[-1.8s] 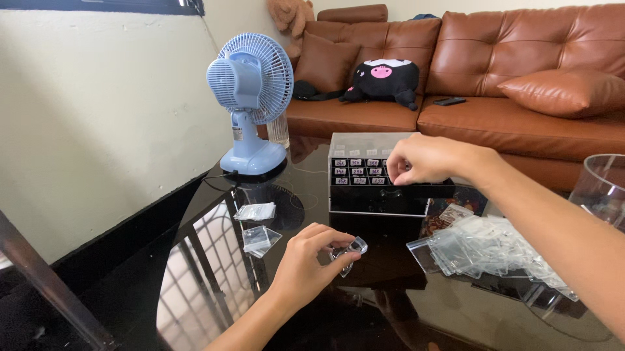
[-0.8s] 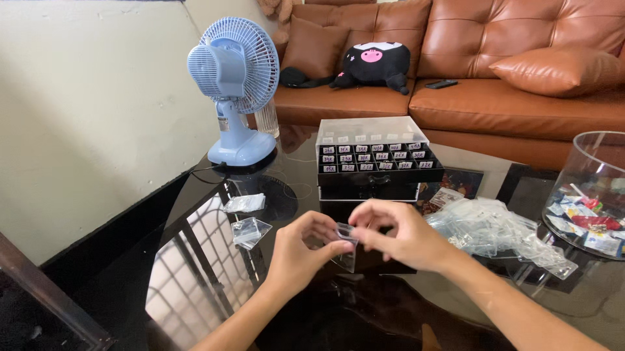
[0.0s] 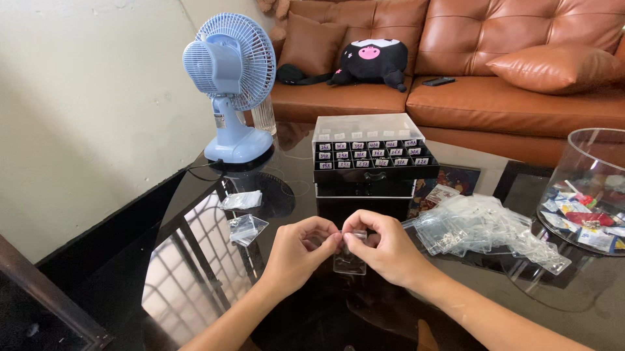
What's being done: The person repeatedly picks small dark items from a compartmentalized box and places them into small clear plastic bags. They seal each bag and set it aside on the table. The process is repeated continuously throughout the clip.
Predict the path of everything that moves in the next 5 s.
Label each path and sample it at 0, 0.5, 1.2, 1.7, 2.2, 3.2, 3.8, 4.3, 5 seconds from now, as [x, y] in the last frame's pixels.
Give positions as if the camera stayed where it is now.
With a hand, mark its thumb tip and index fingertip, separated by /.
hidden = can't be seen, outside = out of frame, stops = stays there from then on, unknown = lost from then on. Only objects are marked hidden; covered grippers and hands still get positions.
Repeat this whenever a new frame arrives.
small clear zip bag: [350, 253] [346, 251] [338, 257] [434, 231] hidden hidden hidden hidden hidden
small clear zip bag: [248, 229] [248, 229] [248, 229] [248, 229] [249, 230] [235, 210] [332, 253] [339, 259] [337, 245]
left hand: [341, 237]/[341, 242] [337, 235]/[337, 239] [341, 238]/[340, 239] [244, 216]/[247, 225] [253, 244]/[243, 233] [229, 198]/[231, 204] [339, 243]/[335, 235] [341, 251]/[335, 246] [358, 260]/[344, 225]
right hand: [346, 236]/[345, 242] [345, 234]/[346, 241] [346, 238]/[347, 242] [419, 213]/[419, 221] [453, 200]/[454, 202] [355, 251]/[356, 256] [342, 239]/[342, 247] [338, 246]/[345, 258] [348, 238]/[353, 242]

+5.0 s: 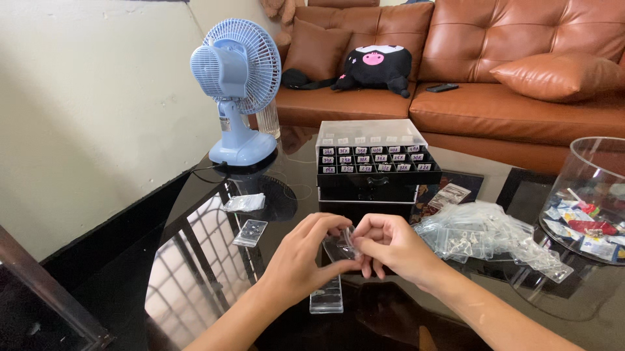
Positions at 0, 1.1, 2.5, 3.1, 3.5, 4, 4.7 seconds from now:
small clear zip bag: [341, 248] [326, 233] [328, 236] [321, 241] [326, 240] [343, 245] [339, 244]
left hand: [361, 264]/[347, 228] [342, 242]/[335, 224] [342, 244]/[336, 227] [343, 250]/[336, 232] [348, 251]/[329, 229] [335, 235]/[335, 233] [331, 231]/[331, 236]
right hand: [351, 242]/[356, 246] [383, 169]/[382, 170] [391, 159]/[394, 163] [340, 238]/[339, 245] [340, 235]/[336, 239] [341, 234]/[337, 234] [340, 230]/[342, 235]

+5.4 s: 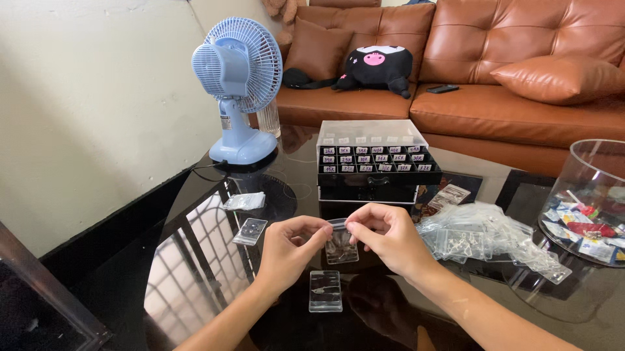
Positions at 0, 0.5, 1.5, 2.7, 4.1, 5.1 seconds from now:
small clear zip bag: [341, 243] [343, 250] [438, 238] [456, 249] stops
small clear zip bag: [325, 292] [325, 292] [333, 267] [332, 273] [336, 238] [334, 240]
left hand: [331, 228]/[333, 231] [337, 232]/[339, 236] [331, 262]/[337, 264] [334, 248]/[342, 253] [346, 248]/[340, 230] [343, 249]/[337, 232]
right hand: [346, 224]/[346, 231] [346, 226]/[346, 236] [407, 235]/[418, 244] [341, 265]/[340, 270] [401, 160]/[399, 167] [391, 160]/[393, 165]

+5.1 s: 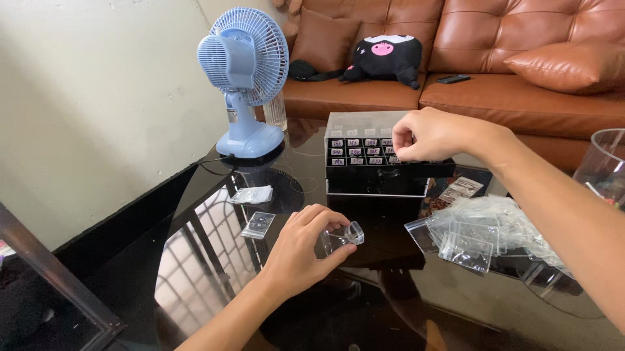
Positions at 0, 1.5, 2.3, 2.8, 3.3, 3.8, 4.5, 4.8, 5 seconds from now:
small clear zip bag: [343, 238] [357, 257] [352, 249] [349, 240] [367, 238] [469, 221] hidden hidden hidden
small clear zip bag: [258, 225] [258, 225] [258, 225] [258, 225] [258, 225] [286, 234] [328, 246] [340, 262] [342, 275]
left hand: [352, 247]/[346, 229] [351, 240]/[348, 242] [340, 227]/[340, 233] [339, 229]/[341, 231] [338, 230]/[340, 229] [261, 238]/[271, 229] [333, 236]/[335, 218] [344, 243]/[343, 238] [348, 248]/[348, 243]
right hand: [402, 155]/[404, 160] [351, 238]/[353, 241] [353, 227]/[353, 233] [364, 223]/[362, 229] [368, 219]/[364, 221] [461, 228]/[457, 219] [354, 238]/[349, 241] [348, 247]/[345, 261] [351, 246]/[350, 267]

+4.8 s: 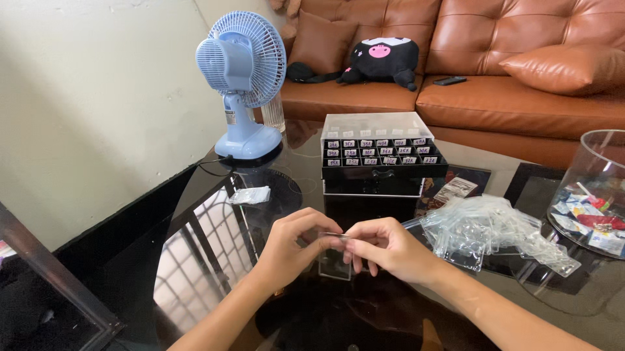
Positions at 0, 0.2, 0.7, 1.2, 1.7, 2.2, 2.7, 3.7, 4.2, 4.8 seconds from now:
small clear zip bag: [336, 257] [338, 270] [335, 251] [340, 266] [345, 256] [351, 238] [343, 232] [336, 233] stops
left hand: [341, 239]/[340, 234] [344, 244]/[344, 239] [340, 238]/[342, 226] [348, 250]/[341, 250] [353, 251]/[349, 249] [355, 241]/[355, 230] [344, 233]/[344, 222] [339, 234]/[337, 223] stops
right hand: [344, 244]/[341, 257] [347, 243]/[346, 263] [351, 234]/[353, 242] [351, 256]/[357, 259] [358, 249]/[351, 255] [354, 234]/[357, 238] [388, 161]/[388, 167] [389, 159]/[391, 161] [395, 157]/[398, 159] [390, 158]/[387, 159]

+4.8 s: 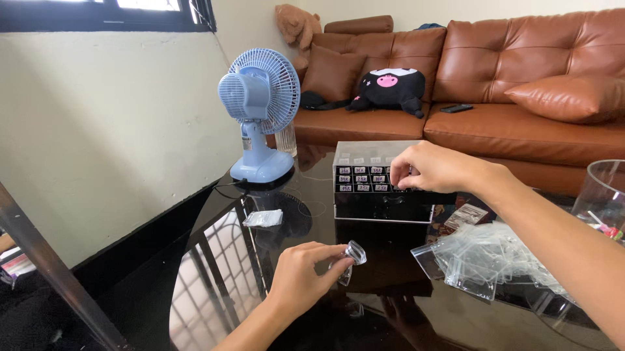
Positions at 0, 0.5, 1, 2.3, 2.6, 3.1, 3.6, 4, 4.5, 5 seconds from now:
small clear zip bag: [350, 260] [349, 259] [351, 264] [360, 283] [361, 277] [356, 274] [350, 271] [396, 269] [474, 264] hidden
stack of empty clear zip bags: [263, 218] [263, 218] [263, 218] [263, 218] [263, 218] [263, 218] [263, 218] [263, 218] [289, 237] [298, 251]
left hand: [351, 260]/[348, 251] [350, 260]/[349, 252] [353, 270]/[349, 257] [357, 268]/[348, 269] [353, 268]/[350, 271] [346, 260]/[344, 266] [337, 254]/[337, 260] [277, 219]/[269, 205] [286, 250]/[291, 210] [295, 257]/[295, 248]
right hand: [400, 187]/[397, 188] [404, 174]/[402, 182] [361, 258]/[360, 258] [356, 264]/[354, 265] [355, 262]/[355, 265] [357, 260]/[359, 262] [359, 257]/[355, 259] [395, 245]/[391, 251] [478, 250]/[470, 254] [436, 231]/[428, 233]

